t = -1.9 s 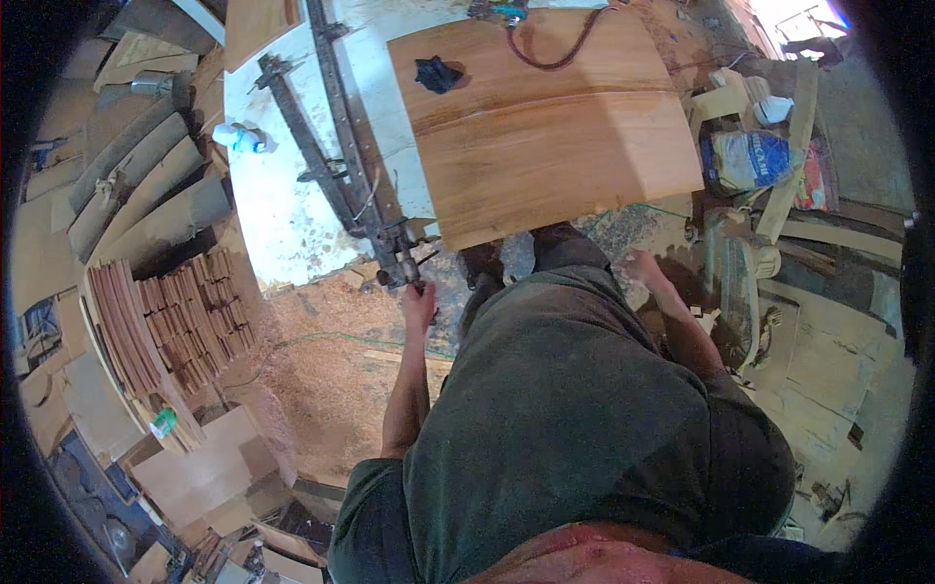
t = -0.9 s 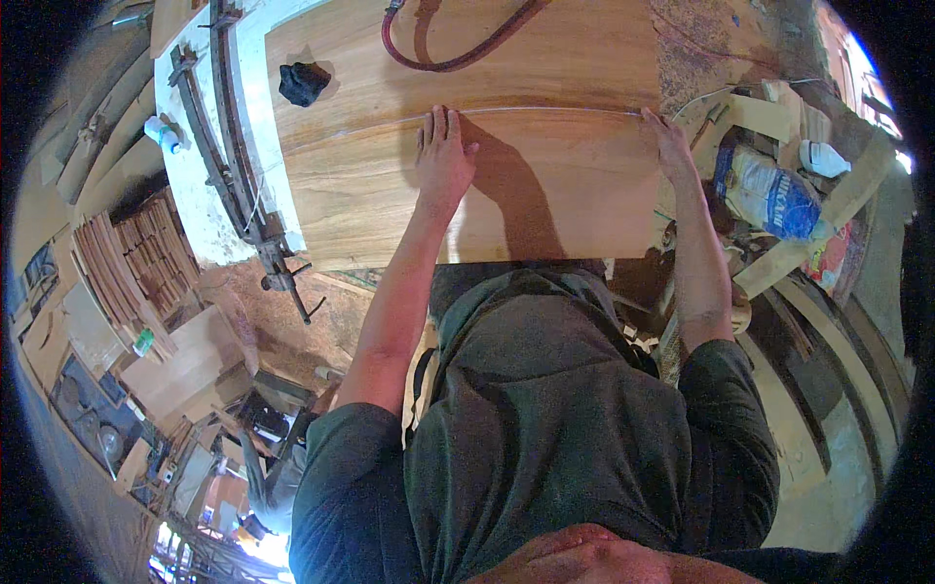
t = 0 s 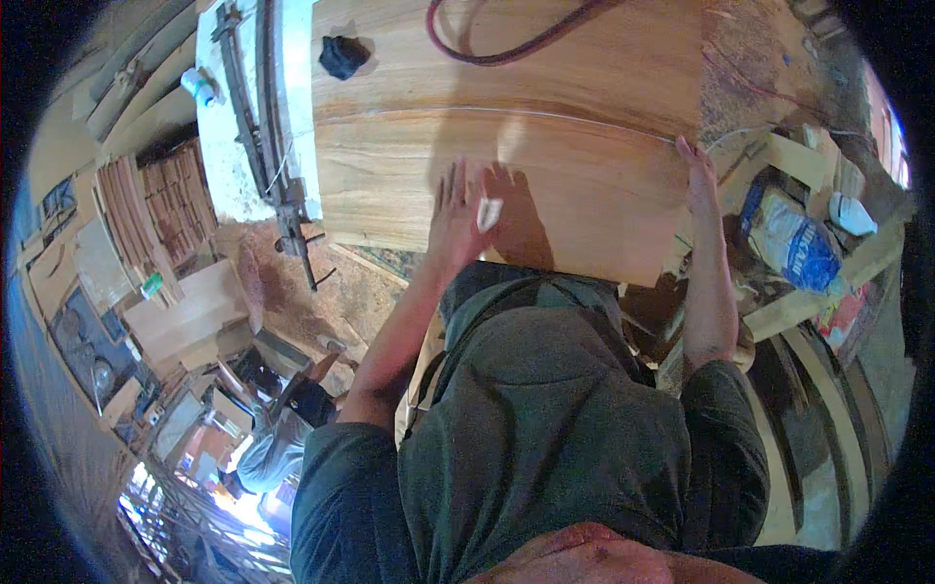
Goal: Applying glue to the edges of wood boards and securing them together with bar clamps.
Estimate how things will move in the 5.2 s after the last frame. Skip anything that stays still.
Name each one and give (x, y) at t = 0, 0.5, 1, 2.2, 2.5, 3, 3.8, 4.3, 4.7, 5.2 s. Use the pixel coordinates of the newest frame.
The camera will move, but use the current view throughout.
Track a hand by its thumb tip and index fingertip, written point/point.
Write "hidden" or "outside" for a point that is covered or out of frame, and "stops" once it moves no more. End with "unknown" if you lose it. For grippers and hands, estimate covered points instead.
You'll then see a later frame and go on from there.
wide glued wooden panel: (504, 124) (510, 145) (483, 284) (160, 239) (172, 247) (181, 242) (189, 251) (159, 249) (145, 215) (146, 202)
left hand: (499, 216)/(473, 164) (482, 282)/(483, 251) (395, 339)/(376, 324) (205, 383)/(192, 379) (209, 393)/(200, 389) (197, 394)/(187, 385) (186, 361)/(167, 359) (186, 354)/(171, 345) (203, 345)/(193, 333) (197, 341)/(190, 321)
right hand: (680, 141)/(673, 135) (736, 186)/(725, 173) unknown

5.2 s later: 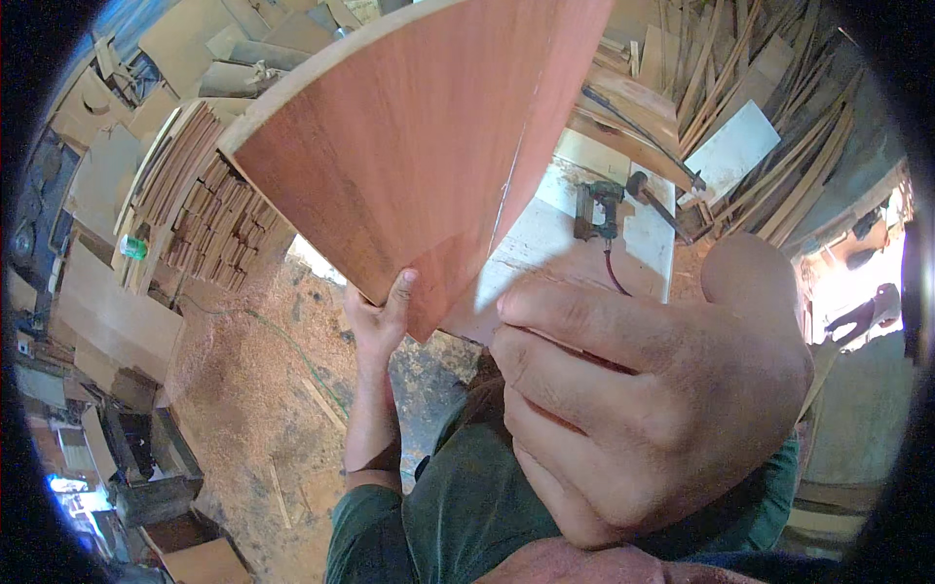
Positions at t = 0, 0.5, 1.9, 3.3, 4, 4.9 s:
wide glued wooden panel: (431, 153) (439, 143) (458, 179) (499, 188) (524, 187) (499, 189)
left hand: (406, 271)/(387, 256) (390, 264)/(375, 247) (421, 302)/(410, 297) (439, 311)/(423, 284) stops
right hand: (591, 444)/(552, 380) (650, 403)/(622, 357) outside outside outside outside

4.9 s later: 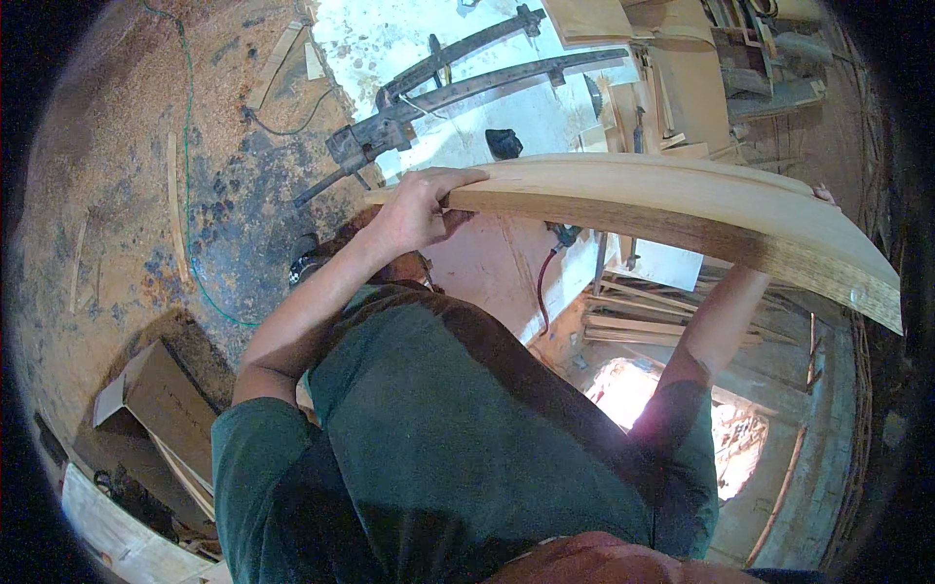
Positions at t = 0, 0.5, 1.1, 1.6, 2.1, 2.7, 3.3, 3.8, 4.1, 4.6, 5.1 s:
wide glued wooden panel: (650, 204) (655, 205) (674, 171) (675, 160) (699, 151) (681, 121) (655, 104) (667, 106) (667, 112) (667, 153) (674, 147)
left hand: (461, 217)/(483, 176) (465, 211)/(481, 177) (480, 205)/(478, 178) (479, 205)/(474, 180) (465, 199)/(456, 181) (450, 184)/(444, 168) (429, 175)/(420, 146) (428, 178)/(412, 142) (428, 177)/(420, 149) (450, 205)/(442, 189) (459, 203)/(443, 192)
right hand: (822, 202)/(818, 184) (830, 192)/(823, 181) (826, 202)/(821, 182) (787, 194)/(804, 178) (815, 209)/(822, 189) (789, 196)/(830, 180) (722, 175)/(816, 187) (746, 184)/(834, 199) (769, 187)/(830, 188) (808, 220)/(811, 192) (794, 209)/(804, 181)

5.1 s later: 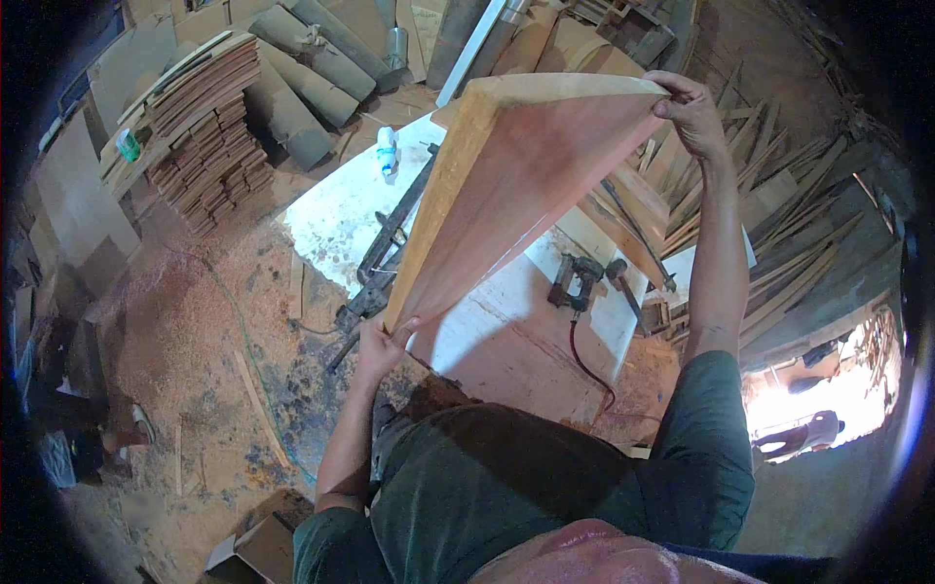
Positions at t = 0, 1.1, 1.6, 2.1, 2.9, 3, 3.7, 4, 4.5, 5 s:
wide glued wooden panel: (511, 175) (583, 276) (618, 274) (617, 258) (503, 164) (499, 162) (488, 173) (480, 182) (461, 183) (427, 188)
left hand: (417, 319)/(409, 317) (411, 359)/(424, 316) (579, 180)/(607, 188) (573, 173)/(602, 182) (479, 203)/(471, 187) (471, 200)/(463, 182) (306, 213)/(278, 153) (270, 204)/(257, 151) (251, 205)/(264, 159) (219, 200)/(251, 166)
right hand: (654, 107)/(644, 76) (770, 112)/(744, 136) (746, 103)/(719, 124) (735, 90)/(711, 106) (597, 133)/(664, 112) (593, 136)/(655, 117) (547, 173)/(606, 157) (532, 189)/(593, 168) (514, 215)/(571, 187) (492, 246)/(545, 216)

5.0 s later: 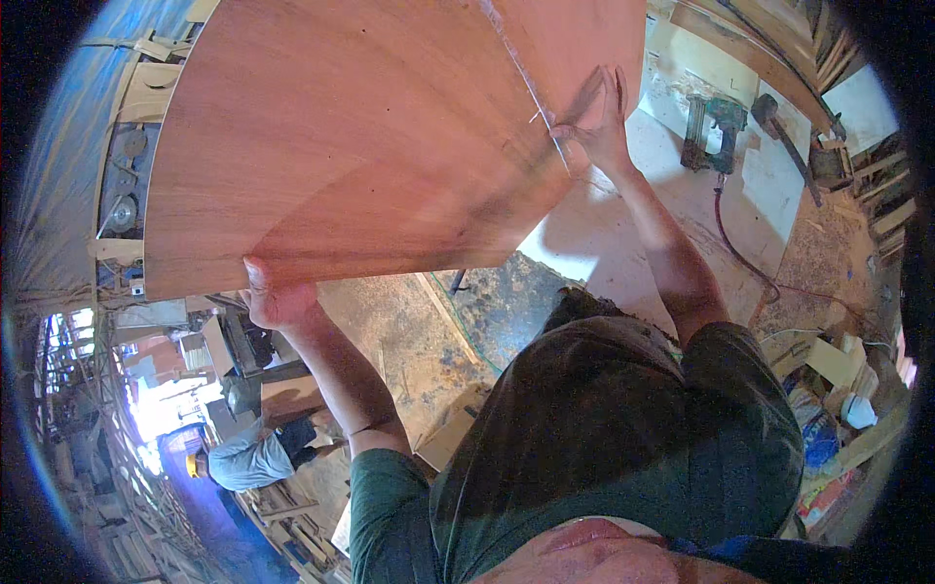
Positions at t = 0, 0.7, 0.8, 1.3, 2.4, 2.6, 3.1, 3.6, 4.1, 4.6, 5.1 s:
wide glued wooden panel: (394, 139) (403, 121) (406, 106) (391, 111) (444, 172) (465, 201) (650, 450) (695, 356) (698, 285) (698, 276) (699, 275)
teal pneumatic nail gun: (714, 133) (716, 133) (713, 132) (728, 120) (767, 89) stops
left hand: (235, 275)/(246, 232) (256, 259)/(245, 237) (233, 272)/(239, 253) (234, 315)/(205, 319) (258, 367)/(235, 336) (292, 328)/(265, 293) (597, 472)/(576, 455) (669, 477)/(706, 449) (642, 291)/(639, 259) (666, 235)/(664, 216) (681, 224)/(677, 209)
right hand: (550, 134)/(608, 70) (699, 169)/(712, 153) (716, 159)/(731, 153) (737, 137)/(745, 128) (744, 94)/(718, 95) (789, 128)/(735, 117) unknown

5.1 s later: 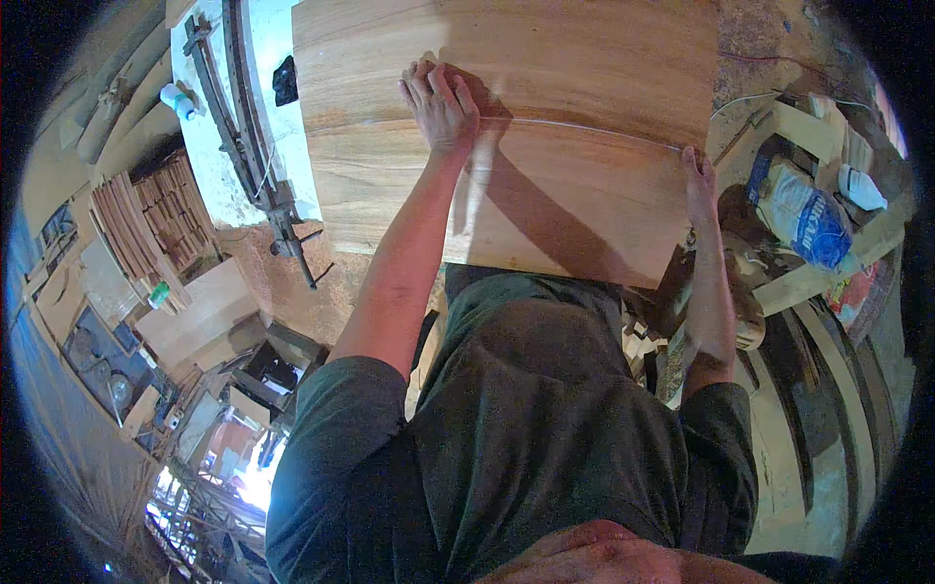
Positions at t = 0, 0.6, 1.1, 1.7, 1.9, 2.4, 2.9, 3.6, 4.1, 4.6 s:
wide glued wooden panel: (511, 131) (502, 126) (504, 113) (495, 128) (517, 123) (546, 99) stops
short wooden stick: (735, 142) (735, 142) (735, 142) (735, 142) (735, 142) (735, 142) (735, 142) (735, 142) (756, 121) (741, 122)
left hand: (460, 79)/(445, 65) (456, 85)/(440, 72) (461, 78)/(445, 63) (457, 88)/(443, 72) (466, 84)/(454, 66) (508, 153)/(476, 124) (635, 185)/(643, 174) (809, 89)/(790, 70) (771, 190)/(750, 182) (794, 268)/(784, 265)
right hand: (689, 151)/(684, 146) (680, 158)/(683, 150) (676, 152)/(678, 142) (668, 161)/(668, 154) (673, 160)/(669, 150) (716, 205)/(708, 195) (767, 232)/(761, 219) (819, 257)/(823, 247) (814, 156)/(818, 158) (784, 140)/(784, 139)

